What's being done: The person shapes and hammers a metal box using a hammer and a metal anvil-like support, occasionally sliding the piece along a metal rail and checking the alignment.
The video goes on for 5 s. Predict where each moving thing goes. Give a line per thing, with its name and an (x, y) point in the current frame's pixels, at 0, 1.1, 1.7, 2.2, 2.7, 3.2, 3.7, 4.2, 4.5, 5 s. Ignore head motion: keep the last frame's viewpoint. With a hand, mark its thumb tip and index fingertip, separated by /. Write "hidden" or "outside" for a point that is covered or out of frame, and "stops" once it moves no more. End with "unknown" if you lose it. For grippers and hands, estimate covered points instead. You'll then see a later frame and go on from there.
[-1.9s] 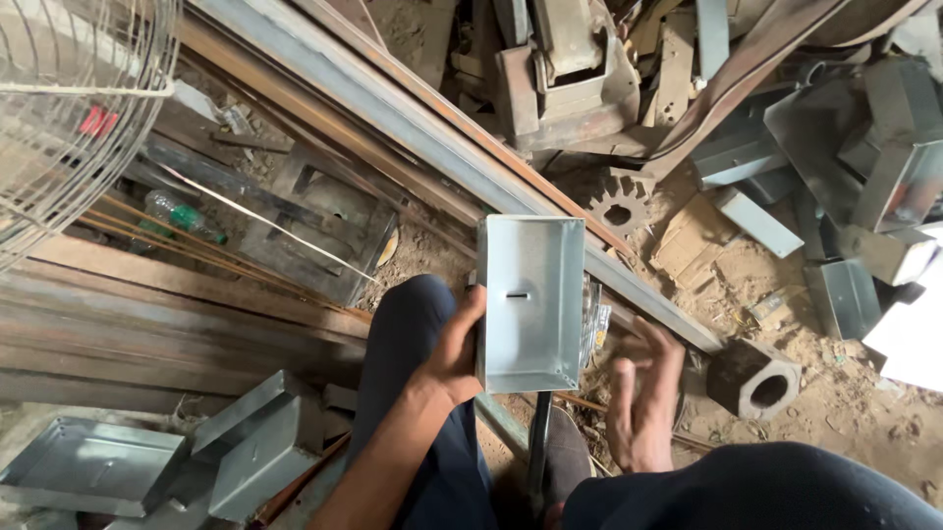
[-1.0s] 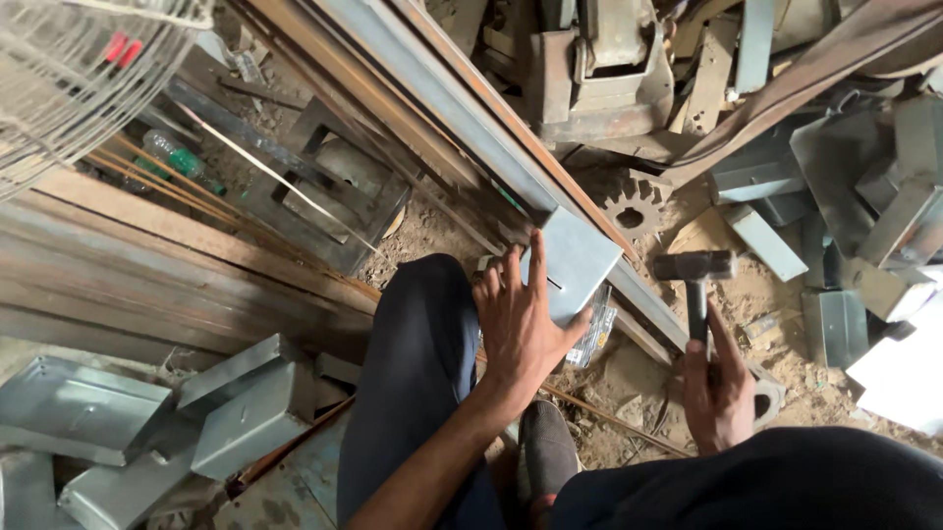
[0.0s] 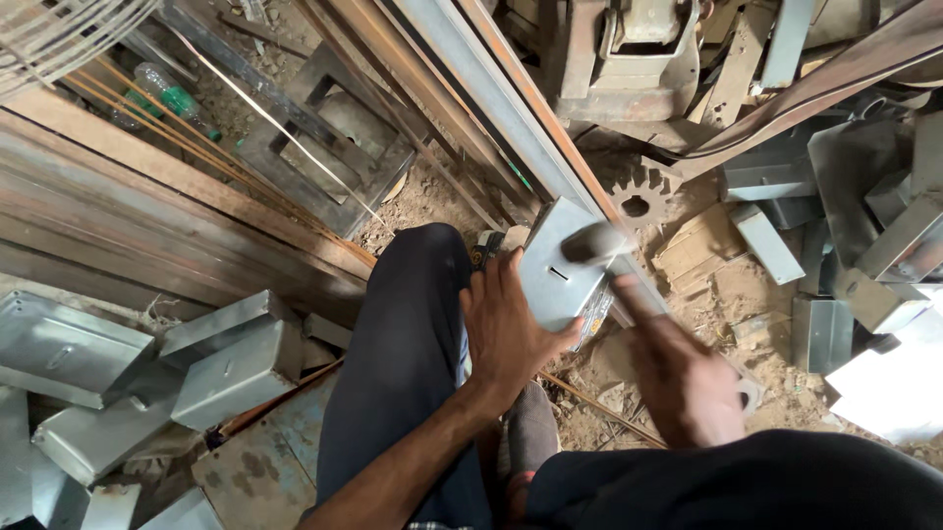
hammer with a black handle: (616, 274) (614, 299) (666, 282) (643, 292) (612, 271) (586, 274) (610, 282) (651, 314) (634, 326) (577, 286)
left hand: (578, 323)/(517, 250) (576, 327)/(516, 255) (573, 320)/(518, 251) (577, 319)/(516, 250) (577, 317)/(514, 244) (574, 311)/(508, 243) (571, 316)/(510, 240) (507, 264)/(595, 242) (529, 264)/(562, 204) (543, 302)/(541, 285)
right hand: (645, 330)/(643, 286) (635, 355)/(632, 309) (662, 354)/(674, 305) (645, 349)/(654, 304) (636, 319)/(639, 272) (611, 321)/(606, 269) (623, 328)/(632, 273) (659, 363)/(689, 313) (643, 376)/(668, 330) (610, 336)/(615, 289)

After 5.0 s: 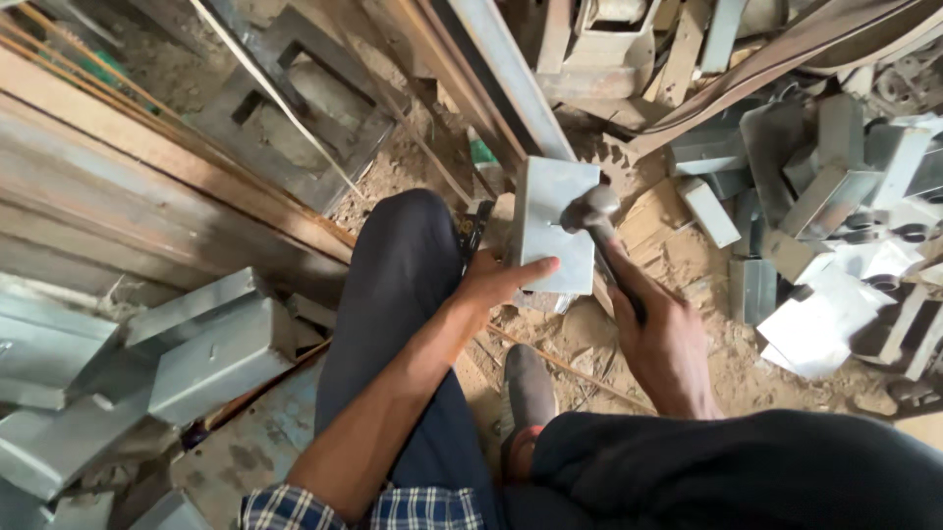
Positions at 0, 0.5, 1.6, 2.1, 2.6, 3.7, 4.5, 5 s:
hammer with a black handle: (604, 238) (612, 235) (626, 198) (628, 193) (652, 208) (617, 232) (608, 248) (600, 247)
left hand: (552, 267)/(541, 254) (554, 265)/(539, 250) (560, 263)/(547, 241) (557, 268)/(536, 248) (554, 265)/(523, 242) (554, 266)/(533, 245) (558, 270)/(539, 237) (555, 268)/(543, 248)
right hand: (626, 291)/(629, 245) (638, 284)/(639, 239) (637, 263)/(635, 210) (640, 260)/(640, 206) (646, 264)/(655, 214) (617, 282)/(625, 245) (621, 288)/(631, 256) (610, 295)/(618, 253)

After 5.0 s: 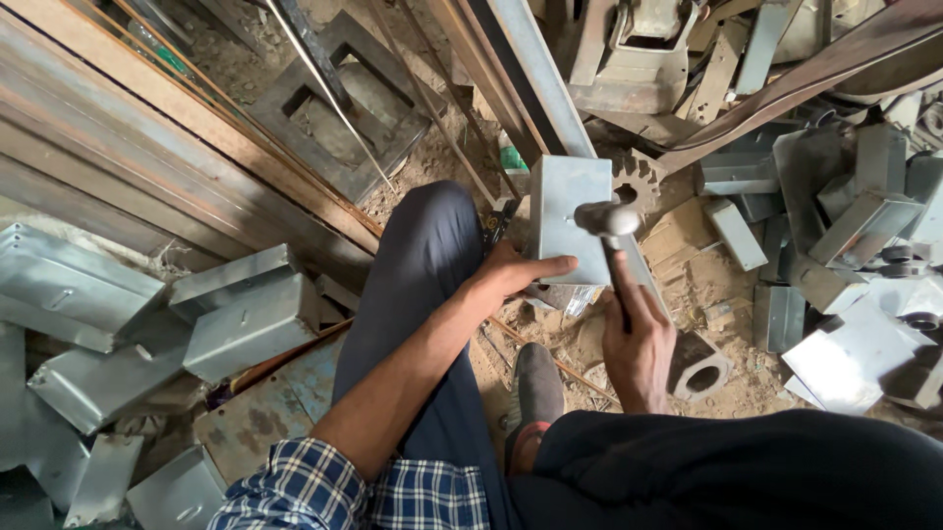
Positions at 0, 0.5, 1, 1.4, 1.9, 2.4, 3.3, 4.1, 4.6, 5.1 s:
galvanized metal box with a slot: (572, 219) (572, 224) (573, 229) (568, 222) (583, 230) (586, 224) (592, 228) (588, 235) (588, 227) (590, 222)
hammer with a black handle: (613, 250) (622, 238) (647, 319) (658, 316) (682, 280) (663, 217) (708, 172) (647, 202) (721, 205) (741, 209)
left hand: (568, 268)/(558, 251) (567, 270)/(551, 254) (571, 235)/(559, 232) (582, 240)/(550, 195) (571, 251)/(559, 212) (562, 239)/(561, 203) (573, 251)/(568, 223) (571, 265)/(564, 231) (568, 250)/(565, 224) (567, 243)/(566, 220)
right hand: (619, 297)/(630, 257) (619, 293)/(635, 244) (635, 360)/(664, 327) (643, 358)/(675, 327) (672, 330)/(699, 293) (659, 273)/(673, 229) (696, 245)/(711, 196) (669, 251)/(664, 206) (704, 272)/(727, 217) (721, 282)/(754, 231)

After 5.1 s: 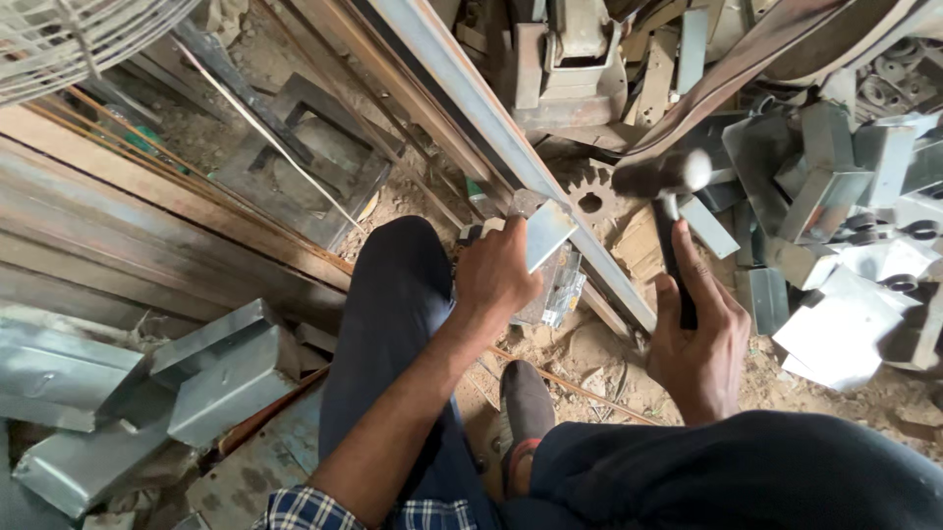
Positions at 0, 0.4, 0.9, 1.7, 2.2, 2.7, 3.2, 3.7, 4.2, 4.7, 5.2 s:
galvanized metal box with a slot: (542, 238) (536, 242) (556, 249) (550, 209) (548, 205) (546, 203) (551, 206) (551, 210) (555, 217) (539, 232) (555, 265)
hammer with a black handle: (667, 211) (609, 235) (700, 273) (749, 249) (654, 258) (644, 239) (623, 248) (613, 224) (597, 212) (708, 239) (709, 285)
left hand: (525, 261)/(520, 240) (528, 283)/(511, 241) (560, 307)/(513, 213) (565, 245)/(509, 182) (563, 248)/(498, 179) (562, 245)/(502, 177) (566, 249)/(503, 178) (572, 247)/(516, 180) (573, 253)/(511, 184) (557, 238)/(482, 222) (548, 260)/(551, 203)
right hand: (663, 281)/(682, 229) (610, 284)/(624, 241) (668, 319)/(689, 290) (718, 263)/(705, 266) (655, 277)/(655, 280) (642, 265)/(643, 261) (626, 276)/(632, 254) (621, 253)/(630, 250) (604, 236)/(615, 231) (707, 255)/(685, 297) (708, 300)/(686, 337)

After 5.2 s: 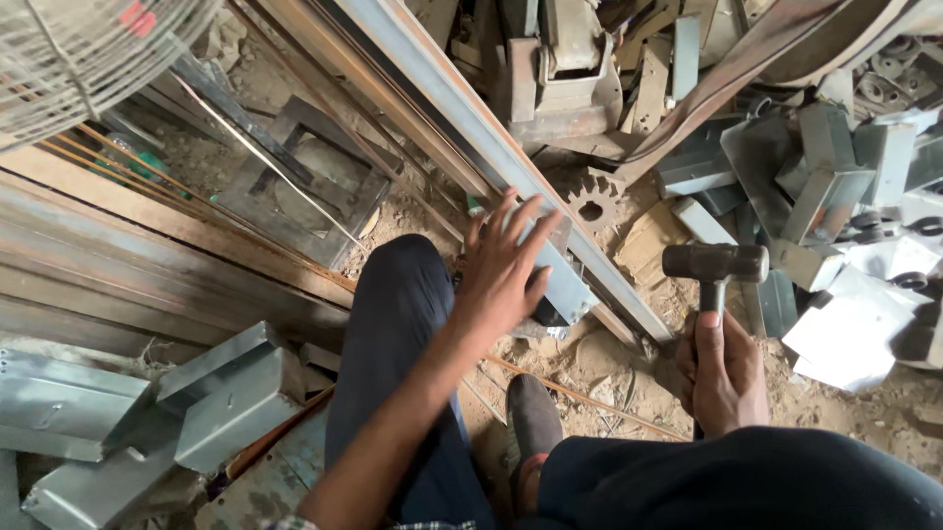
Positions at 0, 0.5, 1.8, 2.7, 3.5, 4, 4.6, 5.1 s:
galvanized metal box with a slot: (557, 277) (541, 276) (549, 279) (563, 246) (564, 248) (549, 247) (535, 261) (543, 291)
hammer with a black handle: (712, 296) (671, 307) (698, 336) (745, 329) (751, 314) (705, 280) (654, 269) (710, 336)
left hand: (549, 272)/(551, 215) (543, 251)/(532, 215) (554, 254)/(557, 217) (574, 215)/(567, 168) (551, 245)/(549, 203) (560, 291)/(526, 218) (545, 307)/(506, 227) (467, 281)/(510, 276)
right hand: (710, 312)/(689, 349) (666, 323)/(659, 349) (676, 340)/(677, 335) (733, 340)/(719, 312) (738, 324)/(724, 308) (701, 293)/(687, 283) (650, 279)/(630, 303) (708, 340)/(680, 370)

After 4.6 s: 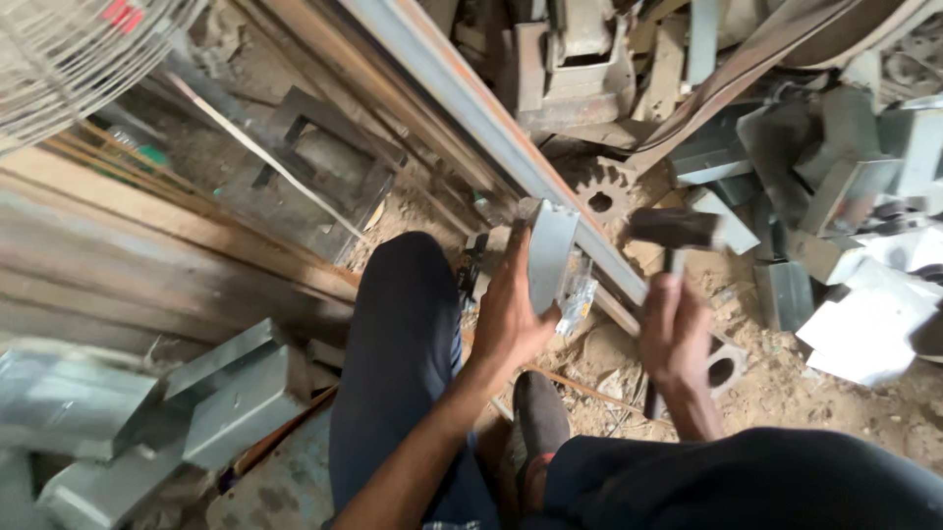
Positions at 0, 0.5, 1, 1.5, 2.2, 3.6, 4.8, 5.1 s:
galvanized metal box with a slot: (547, 258) (554, 290) (478, 253) (498, 250) (514, 301) (551, 322) (556, 313) (565, 317)
hammer with a black handle: (672, 266) (731, 337) (709, 350) (704, 354) (684, 349) (591, 301) (582, 287) (565, 271)
left hand: (557, 304)/(516, 222) (475, 279)/(520, 273) (488, 278)/(447, 213) (516, 267)/(475, 211) (534, 318)/(481, 292) (567, 319)/(559, 324) (575, 315)/(502, 302) (573, 319)/(518, 303)
right hand: (668, 277)/(646, 301) (729, 343)/(698, 372) (708, 361)/(678, 378) (707, 365)/(678, 387) (684, 358)/(662, 386) (598, 319)/(607, 314) (581, 296)/(591, 287) (572, 290)/(583, 295)

